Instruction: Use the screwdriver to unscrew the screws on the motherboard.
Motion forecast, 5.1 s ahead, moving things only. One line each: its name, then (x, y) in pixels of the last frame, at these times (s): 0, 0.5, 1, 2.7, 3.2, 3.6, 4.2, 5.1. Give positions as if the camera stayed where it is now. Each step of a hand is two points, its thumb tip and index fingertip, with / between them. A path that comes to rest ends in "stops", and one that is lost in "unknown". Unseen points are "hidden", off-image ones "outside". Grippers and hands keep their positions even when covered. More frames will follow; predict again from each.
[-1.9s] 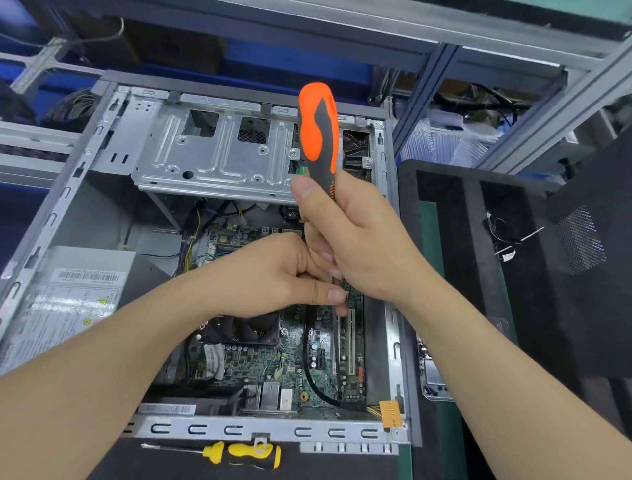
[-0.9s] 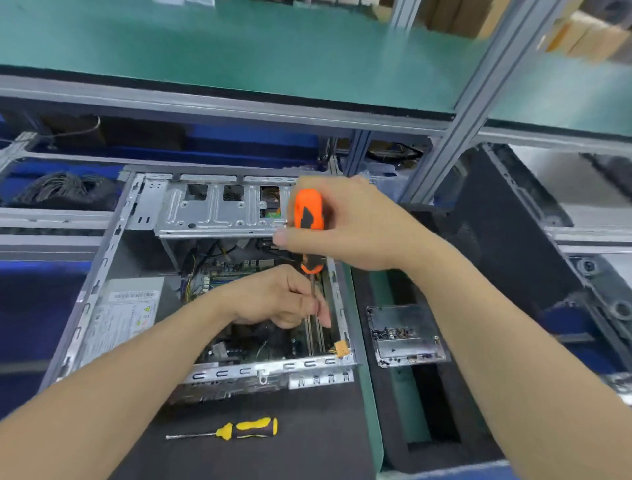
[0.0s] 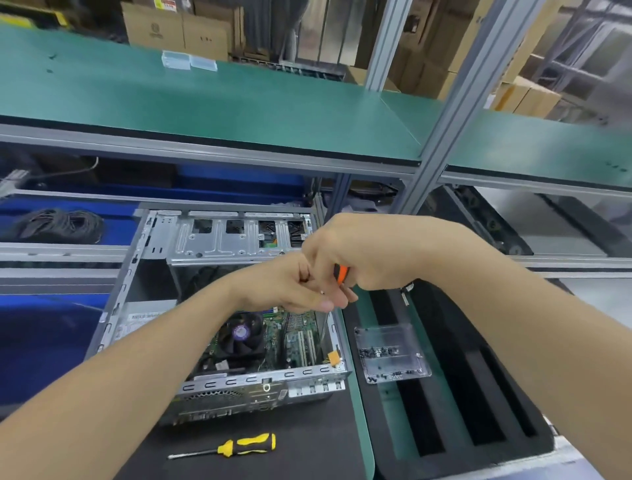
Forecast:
large orange and black screwdriver: (340, 277) (340, 278) (341, 278) (349, 290) (340, 283) (334, 278) (336, 281) (340, 285)
left hand: (333, 305)/(337, 302) (341, 323)/(316, 306) (347, 316)/(353, 309) (356, 310)/(338, 308) (335, 310)/(337, 312) (340, 307)/(339, 305) (332, 317)/(319, 315) (342, 303)/(346, 302)
right hand: (350, 278)/(343, 304) (306, 243)/(343, 254) (334, 295)/(339, 292) (329, 289)/(337, 273) (310, 256)/(333, 258) (333, 294)/(333, 292) (282, 233)/(339, 255) (347, 283)/(331, 291)

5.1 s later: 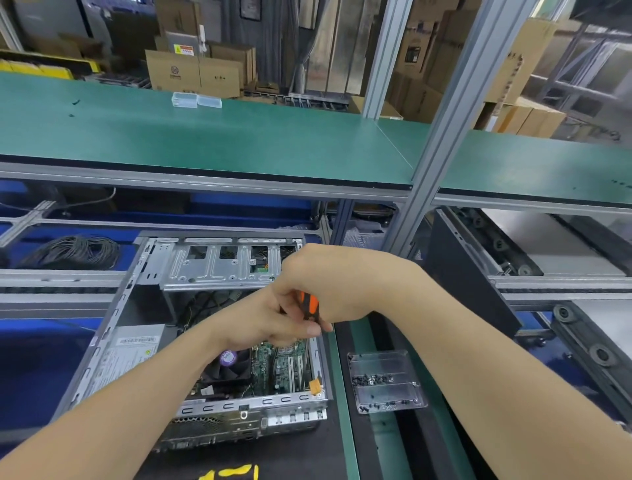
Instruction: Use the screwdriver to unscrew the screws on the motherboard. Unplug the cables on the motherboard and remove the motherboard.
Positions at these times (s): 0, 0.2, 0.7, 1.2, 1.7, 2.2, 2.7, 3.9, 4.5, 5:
large orange and black screwdriver: (311, 310) (308, 311) (302, 313) (273, 299) (291, 236) (307, 221) (421, 220) (435, 361) (391, 383) (317, 451)
left hand: (317, 328)/(324, 326) (317, 329)/(314, 332) (312, 338)/(313, 334) (281, 362)/(266, 359) (279, 361)/(285, 354) (282, 350)/(275, 360) (333, 315)/(331, 315) (389, 359)/(396, 367) (393, 365)/(385, 369) (329, 448)/(332, 466)
right hand: (319, 307)/(302, 316) (257, 295)/(299, 277) (285, 316)/(277, 295) (265, 313)/(277, 331) (282, 249)/(284, 265) (297, 231)/(295, 251) (394, 220)/(382, 237) (434, 357)/(428, 359) (403, 383)/(388, 370) (334, 426)/(326, 424)

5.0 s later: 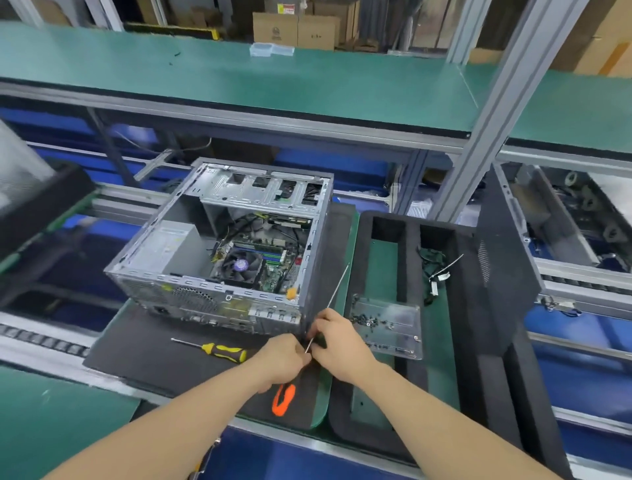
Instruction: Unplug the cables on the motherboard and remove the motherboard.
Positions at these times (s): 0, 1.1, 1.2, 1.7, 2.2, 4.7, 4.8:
green motherboard with fan: (257, 261) (257, 261) (257, 261) (257, 261) (258, 265) (267, 260) (268, 255)
left hand: (306, 357)/(300, 368) (297, 341)/(280, 350) (292, 337)/(273, 346) (227, 234)/(229, 250) (217, 246)/(235, 239) (244, 241)/(265, 239) (239, 249)/(266, 234)
right hand: (317, 343)/(311, 340) (329, 317)/(317, 311) (328, 303)/(316, 297) (284, 222)/(271, 224) (242, 290)/(252, 245) unknown

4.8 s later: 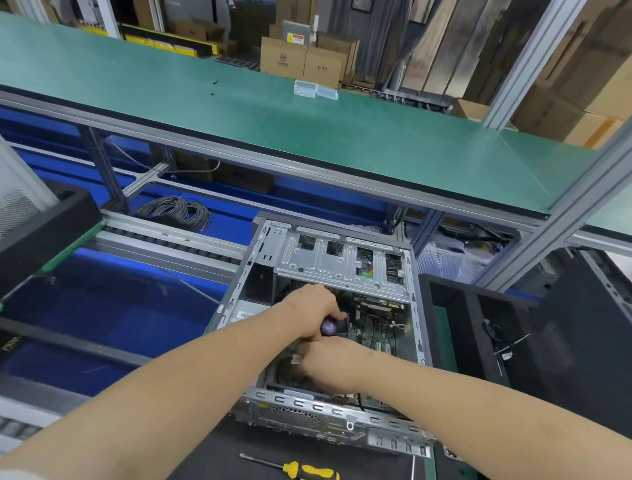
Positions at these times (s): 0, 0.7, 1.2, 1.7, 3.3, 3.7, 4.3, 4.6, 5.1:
green motherboard with fan: (344, 336) (341, 345) (341, 345) (341, 345) (325, 350) (334, 351) (332, 354) (333, 358) (331, 359)
black cable with orange connector: (361, 401) (380, 402) (341, 320) (394, 336) (300, 336) (316, 312) (252, 306) (248, 306) (246, 305)
left hand: (317, 332)/(343, 312) (296, 366)/(292, 381) (345, 398)/(313, 392) (342, 407)/(334, 400) (282, 366)/(287, 387) (285, 367)/(281, 385) (284, 361)/(288, 380) (297, 378)/(271, 361) (279, 347)/(289, 308)
right hand: (317, 367)/(311, 364) (369, 381)/(329, 377) (350, 368)/(354, 364) (363, 362)/(364, 367) (301, 320)/(286, 289) (295, 317)/(285, 297) (309, 349)/(298, 314) (335, 361)/(300, 330) (336, 356)/(301, 337)

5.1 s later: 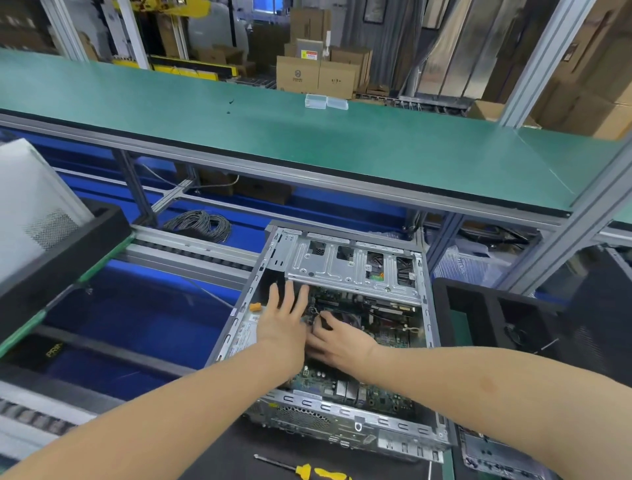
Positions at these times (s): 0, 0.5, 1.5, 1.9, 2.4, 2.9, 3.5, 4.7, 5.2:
green motherboard with fan: (346, 364) (351, 358) (357, 350) (354, 350) (357, 354) (356, 356) (352, 347) (388, 312) (400, 282)
black cable with orange connector: (260, 310) (260, 308) hidden hidden hidden hidden (257, 312) (268, 278) (305, 331)
left hand: (291, 350)/(301, 312) (288, 368)/(286, 335) (296, 375)/(306, 321) (291, 368)/(295, 341) (297, 363)/(296, 350) (301, 336)/(281, 341) (305, 289)/(310, 297) (299, 267)/(297, 276) (336, 313)/(335, 320)
right hand: (349, 360)/(313, 341) (351, 340)/(315, 321) (365, 329)/(315, 317) (361, 328)/(311, 314) (362, 335)/(315, 320) (364, 339)/(309, 318) (364, 343)/(300, 303) (382, 293)/(320, 247) (412, 251)/(331, 220)

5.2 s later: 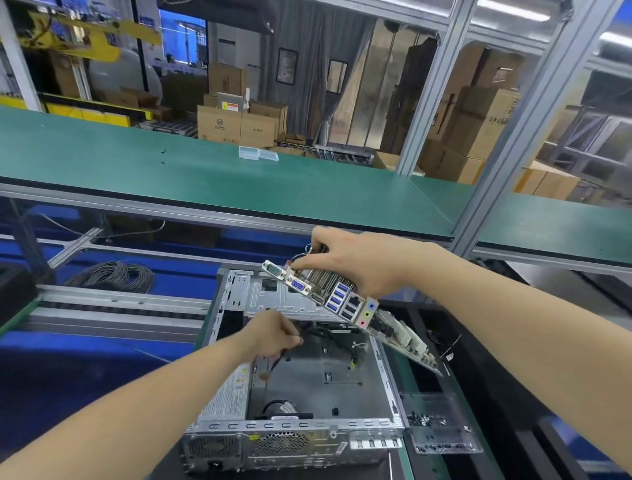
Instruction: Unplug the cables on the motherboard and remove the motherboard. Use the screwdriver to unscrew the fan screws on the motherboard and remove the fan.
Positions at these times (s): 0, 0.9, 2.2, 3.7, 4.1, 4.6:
yellow and black screwdriver: hidden hidden hidden outside outside (366, 316)
green motherboard with fan: (351, 302) (328, 342) (309, 364) stops
black cable with orange connector: (278, 357) (273, 381) hidden hidden hidden hidden
left hand: (298, 340)/(298, 346) (273, 300)/(266, 311) (251, 335)/(243, 338) outside outside (349, 320)/(346, 322)
right hand: (358, 276)/(295, 259) (332, 318)/(278, 311) (294, 362)/(283, 313) outside outside (376, 297)/(377, 313)

